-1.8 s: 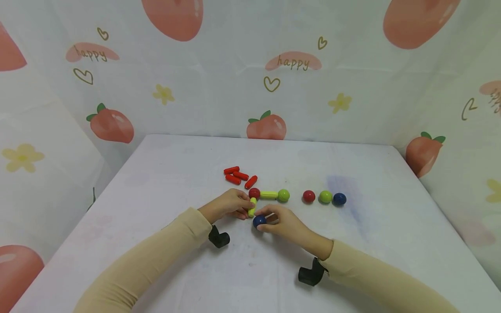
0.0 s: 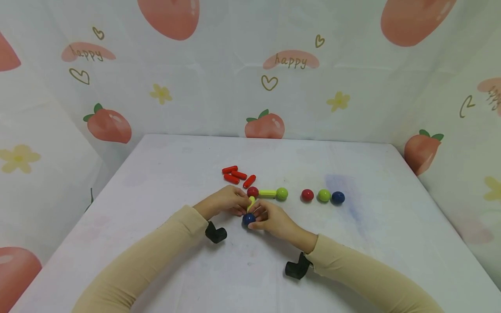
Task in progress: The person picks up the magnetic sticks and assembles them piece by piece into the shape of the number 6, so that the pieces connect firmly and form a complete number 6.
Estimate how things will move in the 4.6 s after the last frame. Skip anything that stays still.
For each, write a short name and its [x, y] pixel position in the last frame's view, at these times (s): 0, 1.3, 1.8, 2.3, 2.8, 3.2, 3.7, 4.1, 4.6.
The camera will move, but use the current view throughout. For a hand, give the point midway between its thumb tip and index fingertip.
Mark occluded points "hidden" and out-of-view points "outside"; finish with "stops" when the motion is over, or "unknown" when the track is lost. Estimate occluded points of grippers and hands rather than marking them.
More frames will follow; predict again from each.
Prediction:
red magnetic stick: [249, 182] [251, 180] [251, 180] [250, 174] [244, 172] [238, 182] [234, 215] [237, 237] [242, 239]
left hand: [248, 203] [247, 183] [247, 184] [247, 177] [242, 174] [239, 181] [235, 215] [237, 235] [242, 239]

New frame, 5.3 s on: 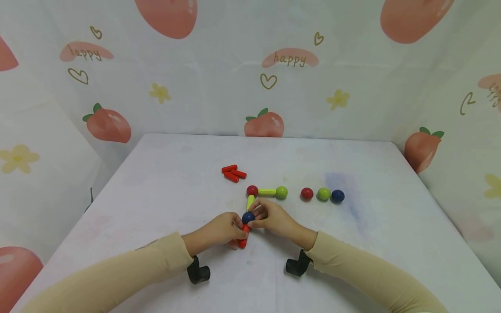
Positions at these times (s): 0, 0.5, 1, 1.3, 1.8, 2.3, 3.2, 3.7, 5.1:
red magnetic ball: [307, 194] [307, 194] [307, 194] [307, 194] [307, 194] [307, 194] [307, 194] [307, 194] [299, 201]
right hand: [248, 219] [248, 219] [248, 219] [248, 220] [248, 220] [248, 219] [291, 180] [300, 182] [292, 201]

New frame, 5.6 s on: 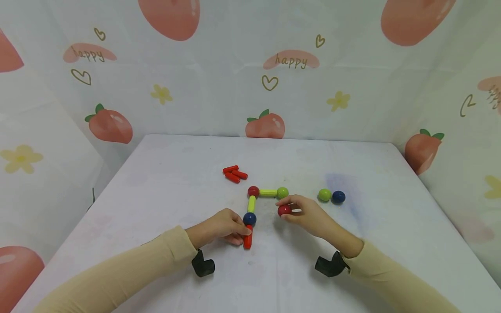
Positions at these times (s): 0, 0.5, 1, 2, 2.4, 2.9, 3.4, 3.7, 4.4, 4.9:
red magnetic ball: [284, 211] [267, 236] [255, 253] [248, 257] [246, 256] stops
left hand: [246, 235] [246, 235] [246, 235] [246, 235] [246, 235] [245, 235] [246, 234] [246, 234] [246, 234] [233, 198]
right hand: [277, 213] [260, 240] [248, 260] [243, 263] [241, 260] stops

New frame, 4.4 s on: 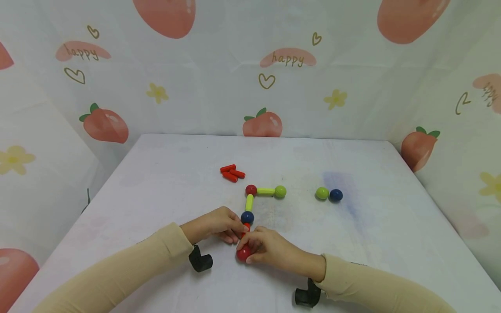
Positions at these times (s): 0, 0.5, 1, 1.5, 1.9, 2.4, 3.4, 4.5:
red magnetic stick: [229, 177] [229, 177] [229, 177] [231, 180] [231, 178] [259, 182] [272, 217] [271, 217]
left hand: [243, 234] [230, 197] [222, 171] [224, 181] [224, 181] [251, 185] [265, 218] [258, 200]

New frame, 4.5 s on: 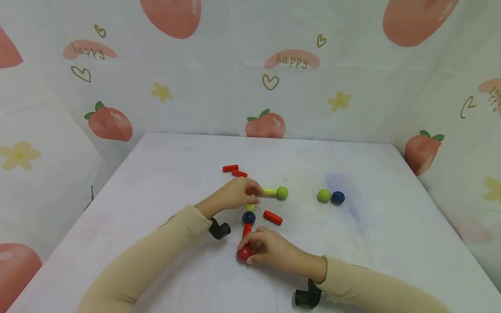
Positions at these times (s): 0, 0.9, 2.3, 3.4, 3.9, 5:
left hand: [260, 201] [249, 211] stops
right hand: [241, 258] [241, 258] [269, 221] [262, 223] [262, 223] [268, 224]

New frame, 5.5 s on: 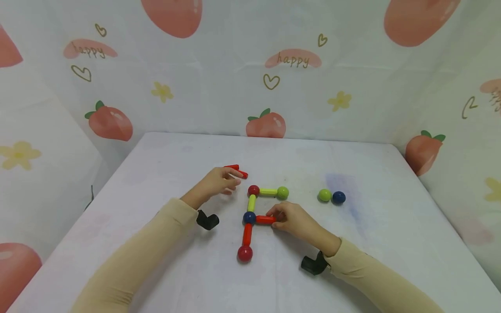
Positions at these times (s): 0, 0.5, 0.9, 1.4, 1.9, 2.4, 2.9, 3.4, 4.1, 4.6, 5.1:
red magnetic stick: [240, 174] [240, 174] [241, 177] [239, 177] [261, 181] [272, 246] [274, 254] stops
left hand: [240, 183] [235, 174] [234, 182] [232, 180] [251, 185] [263, 245] [266, 253] [267, 254] [251, 216] stops

